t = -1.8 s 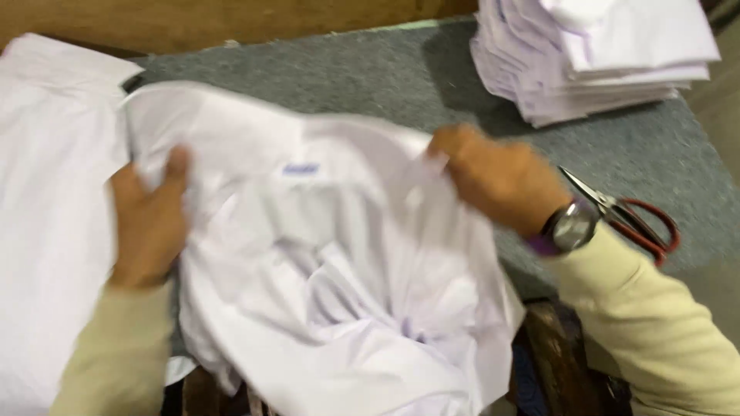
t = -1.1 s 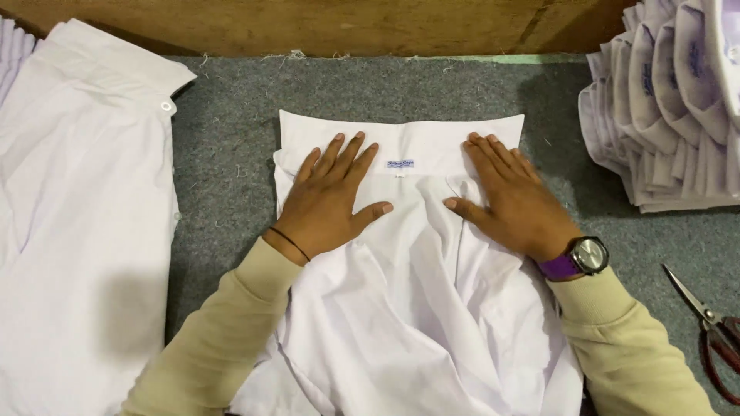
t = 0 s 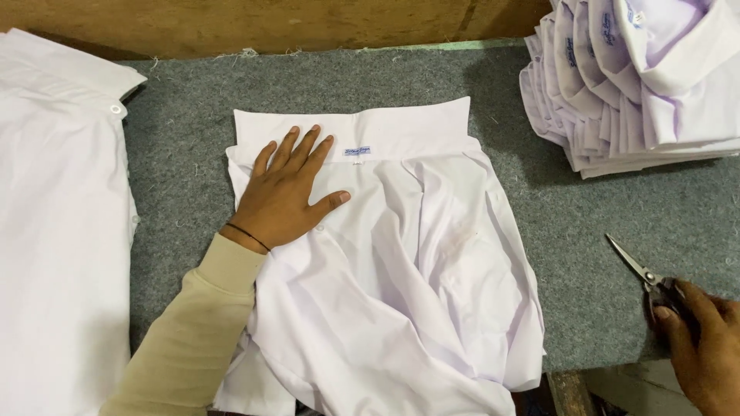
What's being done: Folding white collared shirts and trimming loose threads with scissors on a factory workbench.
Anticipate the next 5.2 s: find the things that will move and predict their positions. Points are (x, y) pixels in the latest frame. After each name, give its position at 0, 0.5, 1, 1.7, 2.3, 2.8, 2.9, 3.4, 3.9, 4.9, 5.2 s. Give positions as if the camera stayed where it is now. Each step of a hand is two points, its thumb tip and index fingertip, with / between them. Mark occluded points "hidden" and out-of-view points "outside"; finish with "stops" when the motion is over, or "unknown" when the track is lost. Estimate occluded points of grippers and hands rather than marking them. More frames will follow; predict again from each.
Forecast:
white collared shirt with blue label: (376, 260) (376, 260) (371, 247) (365, 240) (361, 243) (357, 250) (369, 252) stops
red-handled scissors: (659, 287) (588, 208) (353, 153) (351, 165) (353, 163) (351, 169) (352, 169) (371, 142) (439, 93) (459, 89) (459, 89)
left hand: (345, 195)/(330, 139) (329, 172)/(323, 131) (232, 154)/(237, 141) (245, 160)/(241, 109) (247, 137)/(251, 124) (213, 107)/(222, 117) (187, 105)/(194, 86) (281, 151)/(264, 109) (317, 170)/(313, 132) (334, 165)/(325, 120) (312, 156)/(305, 124)
right hand: (664, 312)/(676, 281) (575, 246)/(590, 187) (364, 171)/(354, 134) (360, 180)/(352, 144) (361, 179)/(354, 142) (358, 190)/(347, 151) (358, 190)/(348, 151) (379, 166)/(374, 121) (443, 106)/(449, 82) (365, 171)/(363, 129) (399, 143)/(403, 109)

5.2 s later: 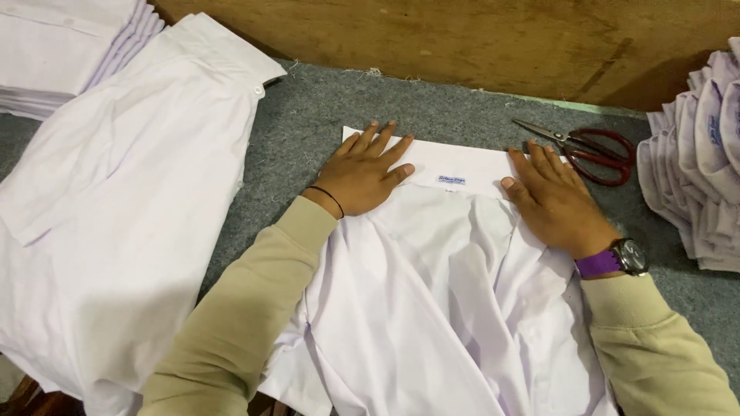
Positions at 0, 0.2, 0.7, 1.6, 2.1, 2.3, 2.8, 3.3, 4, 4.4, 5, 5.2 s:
plain white collared shirt: (136, 196) (136, 196) (112, 184) (148, 183) stops
left hand: (413, 170)/(410, 141) (370, 135)/(373, 94) (221, 39)/(216, 68) (438, 165)/(448, 129) (393, 161)/(371, 131) (382, 150)/(365, 105) (325, 137)/(324, 135) (329, 161)/(333, 160) (353, 191)/(354, 175) (358, 192)/(361, 176) (357, 162)/(352, 142) (349, 154)/(349, 146)
right hand: (501, 178)/(509, 150) (503, 180)/(511, 148) (504, 184)/(510, 148) (461, 201)/(472, 162) (507, 182)/(530, 157) (517, 180)/(535, 144) (488, 200)/(485, 172) (558, 194)/(580, 212) (549, 190)/(580, 203) (511, 202)/(514, 179) (513, 206)/(511, 191) (539, 188)/(545, 176)

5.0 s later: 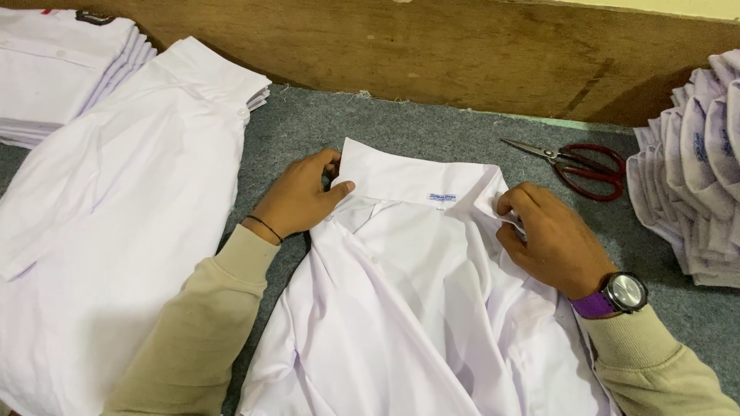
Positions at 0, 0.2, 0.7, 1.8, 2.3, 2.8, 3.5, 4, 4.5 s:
left hand: (349, 184)/(343, 164) (341, 176)/(341, 167) (332, 166)/(320, 137) (343, 169)/(342, 151) (340, 162)/(340, 153) (339, 166)/(338, 161) (339, 165)/(337, 162) (341, 176)/(331, 170) (418, 221)/(412, 185)
right hand: (506, 224)/(503, 209) (531, 206)/(536, 193) (560, 187)/(589, 158) (546, 201)/(542, 181) (552, 195)/(546, 184) (552, 191)/(549, 188) (558, 190)/(557, 184) (541, 195)/(555, 184) (461, 226)/(468, 189)

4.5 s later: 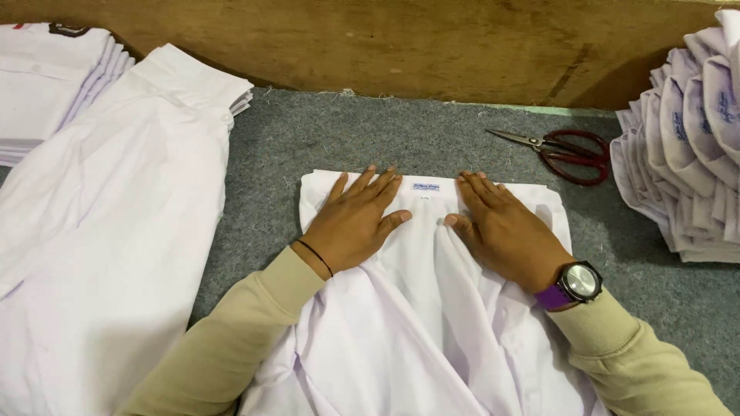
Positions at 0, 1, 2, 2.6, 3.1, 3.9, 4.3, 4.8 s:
white collared shirt with blue label: (425, 289) (436, 298) (432, 305) stops
left hand: (406, 216)/(399, 180) (489, 229)/(467, 187) (401, 211)/(371, 169) (395, 213)/(375, 169) (394, 213)/(375, 169) (394, 213)/(375, 168) (394, 213)/(375, 168) (394, 214)/(386, 172)
right hand: (450, 218)/(455, 181) (483, 209)/(504, 180) (553, 198)/(559, 191) (585, 239)/(587, 246) (560, 312)/(569, 313) (608, 225)/(605, 210) (480, 269)/(480, 231) (463, 276)/(438, 263)

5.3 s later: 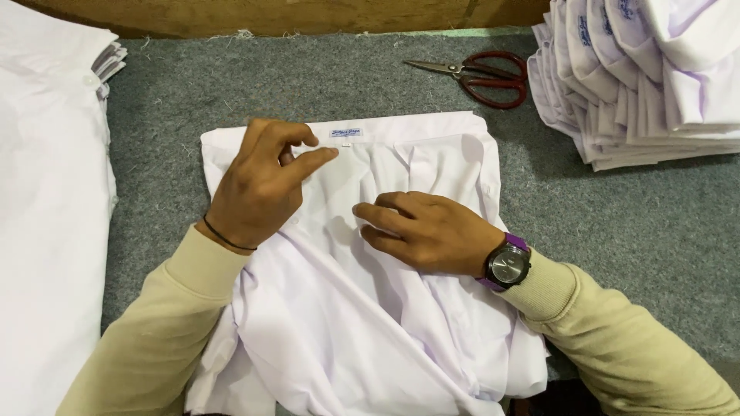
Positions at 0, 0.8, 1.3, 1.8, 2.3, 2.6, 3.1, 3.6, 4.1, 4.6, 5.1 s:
left hand: (292, 143)/(332, 149) (166, 140)/(212, 113) (132, 137)/(142, 161) (201, 131)/(198, 137) (209, 139)/(207, 130) (221, 131)/(219, 117) (223, 128)/(223, 119) (231, 131)/(232, 122) (228, 139)/(231, 133) (238, 138)/(243, 129) (230, 127)/(239, 126)
right hand: (375, 232)/(370, 229) (387, 216)/(369, 209) (389, 216)/(369, 207) (413, 183)/(384, 164) (385, 132)/(382, 115) (387, 123)/(389, 109) (384, 118)/(388, 112) (382, 121)/(386, 116) (386, 122)/(393, 117) (390, 121)/(411, 122) (390, 117)/(408, 121)

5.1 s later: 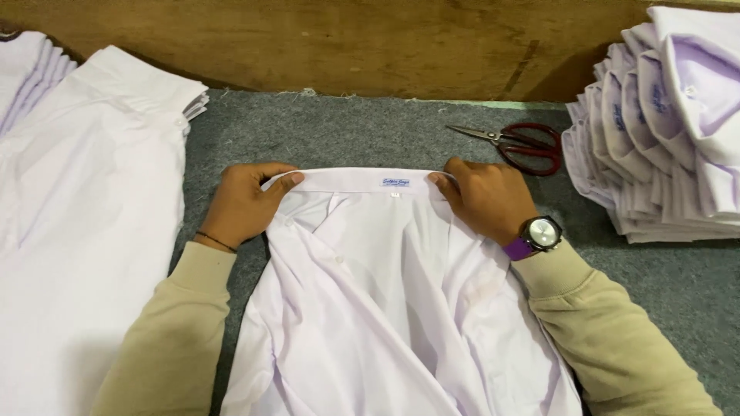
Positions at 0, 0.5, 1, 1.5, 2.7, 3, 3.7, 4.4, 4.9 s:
left hand: (294, 173)/(301, 172) (294, 175)/(296, 168) (283, 167)/(288, 164) (285, 173)/(286, 164) (284, 175)/(290, 162) (282, 174)/(291, 163) (269, 173)/(263, 177) (276, 181)/(269, 178) (283, 180)/(283, 169)
right hand: (436, 177)/(452, 181) (462, 170)/(481, 177) (485, 174)/(481, 181) (492, 171)/(491, 175) (501, 154)/(499, 134) (501, 156)/(496, 135) (500, 156)/(498, 136) (499, 157)/(497, 136) (456, 187)/(454, 167)

